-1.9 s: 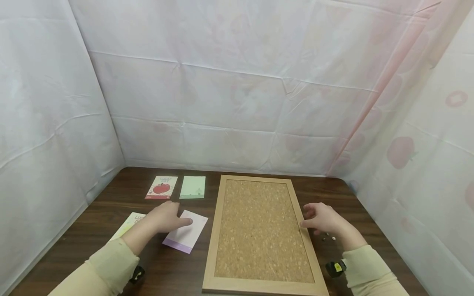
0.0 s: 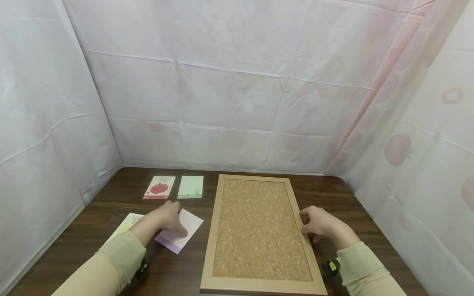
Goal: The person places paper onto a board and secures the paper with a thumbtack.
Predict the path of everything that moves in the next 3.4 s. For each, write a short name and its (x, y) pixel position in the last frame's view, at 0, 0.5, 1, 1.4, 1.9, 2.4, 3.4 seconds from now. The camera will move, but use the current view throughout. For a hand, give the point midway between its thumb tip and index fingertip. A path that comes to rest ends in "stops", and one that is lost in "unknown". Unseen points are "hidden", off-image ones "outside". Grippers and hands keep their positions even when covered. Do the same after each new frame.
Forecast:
pale pink note paper with purple border: (180, 231) (182, 228) (183, 225) (183, 224) (183, 215) (183, 205) (197, 194)
left hand: (179, 226) (182, 223) (178, 215) (176, 212) (176, 203) (174, 196) (184, 185)

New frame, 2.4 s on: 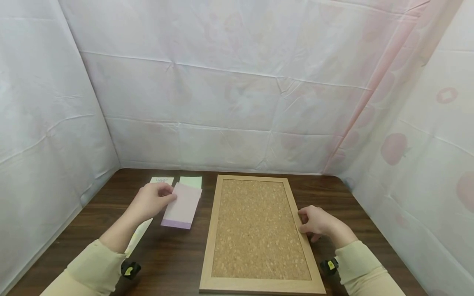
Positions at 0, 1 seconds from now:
pale pink note paper with purple border: (181, 206) (195, 195)
left hand: (172, 197) (182, 186)

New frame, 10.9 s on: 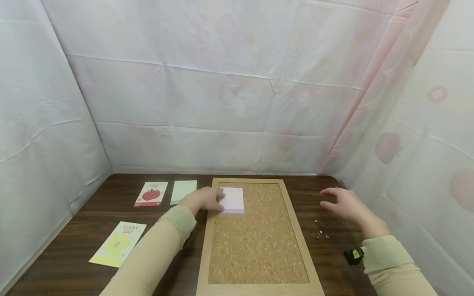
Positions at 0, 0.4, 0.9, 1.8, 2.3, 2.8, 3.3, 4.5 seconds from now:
small thumbtack: (316, 221) (316, 221) (316, 221) (316, 220) (316, 221) (316, 221) (315, 212) (299, 185)
right hand: (321, 199) (320, 207) (318, 219) (318, 224) (318, 224) (318, 225) (315, 214) (300, 187)

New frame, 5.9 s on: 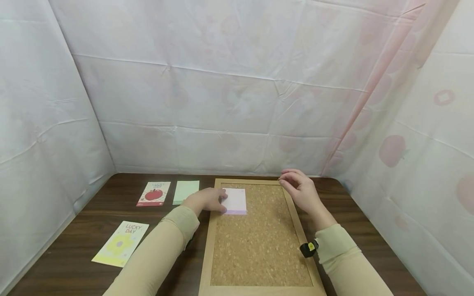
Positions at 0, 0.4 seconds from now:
small thumbtack: (280, 180) (269, 175)
right hand: (280, 182) (268, 177)

